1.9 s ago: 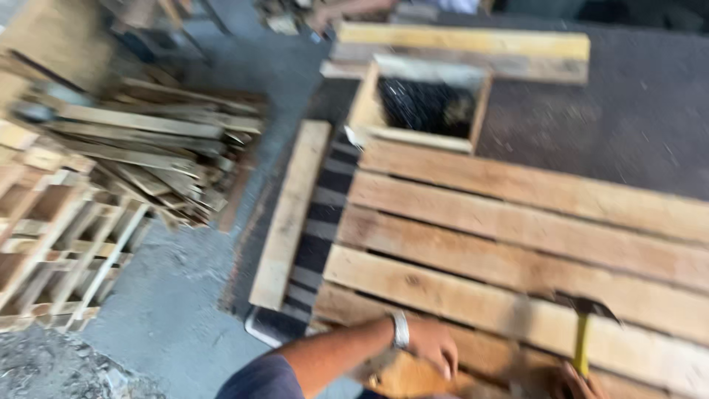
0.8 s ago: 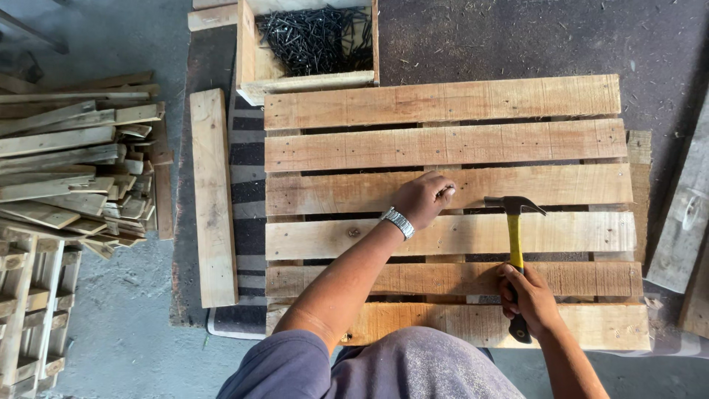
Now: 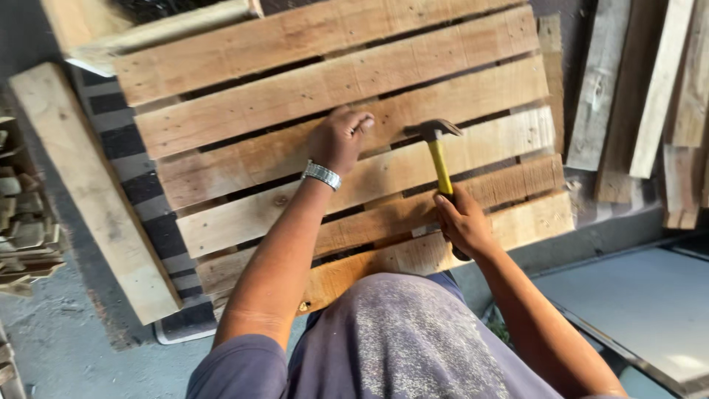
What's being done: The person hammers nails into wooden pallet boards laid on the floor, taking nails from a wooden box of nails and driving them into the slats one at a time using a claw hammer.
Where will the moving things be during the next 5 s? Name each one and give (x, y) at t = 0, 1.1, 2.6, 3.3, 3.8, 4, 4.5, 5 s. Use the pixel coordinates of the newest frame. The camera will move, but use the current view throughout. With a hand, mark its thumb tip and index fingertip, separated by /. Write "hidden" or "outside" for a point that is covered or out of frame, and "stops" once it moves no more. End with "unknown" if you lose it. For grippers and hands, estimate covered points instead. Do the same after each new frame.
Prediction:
claw hammer with yellow handle: (441, 172) (499, 107) (424, 150) (427, 163) (425, 164) (425, 166) (431, 161) (454, 154)
handful of dark nails: (359, 125) hidden (329, 201) (334, 188) (351, 140) stops
left hand: (371, 121)/(368, 118) (343, 108)/(341, 103) (327, 178)/(334, 171) (337, 163)/(340, 158) (368, 134)/(362, 132) (366, 140)/(362, 138) stops
right hand: (439, 197)/(438, 202) (464, 163)/(465, 159) (429, 182)/(435, 184) (428, 189)/(427, 194) (427, 189)/(427, 193) (425, 191)/(427, 193) (433, 200)/(435, 187) (439, 192)/(441, 191)

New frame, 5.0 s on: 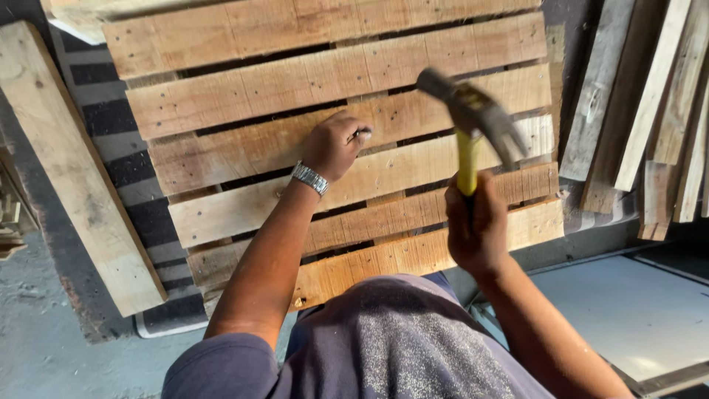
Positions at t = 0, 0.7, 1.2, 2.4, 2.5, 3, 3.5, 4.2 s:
claw hammer with yellow handle: (468, 155) (512, 134) (413, 169) (480, 216) (521, 215) (587, 128) (595, 79) (686, 45)
handful of dark nails: (359, 134) (330, 121) (309, 111) (387, 120) (451, 114) (502, 39) (518, 48) (482, 46)
left hand: (369, 133)/(366, 130) (320, 107)/(328, 103) (319, 106)/(318, 101) (403, 111)/(401, 112) (471, 107)/(464, 107) (521, 31)/(521, 31) (522, 46)/(523, 43) (496, 35)/(494, 38)
right hand: (450, 193)/(452, 192) (448, 187)/(448, 184) (428, 194)/(429, 198) (498, 239)/(499, 232) (532, 243)/(529, 240) (589, 167)/(584, 160) (603, 117)/(601, 107) (623, 93)/(619, 91)

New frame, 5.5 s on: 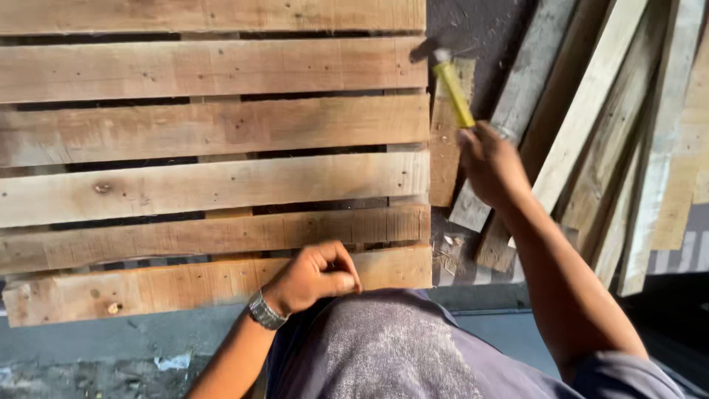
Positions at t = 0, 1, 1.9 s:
claw hammer with yellow handle: (456, 98) (455, 137) (649, 37)
handful of dark nails: hidden (396, 5) (377, 3)
left hand: (352, 276)/(359, 274) (410, 6)/(408, 0) outside
right hand: (465, 141)/(466, 147) (455, 169)/(452, 181) (553, 73)/(537, 73)

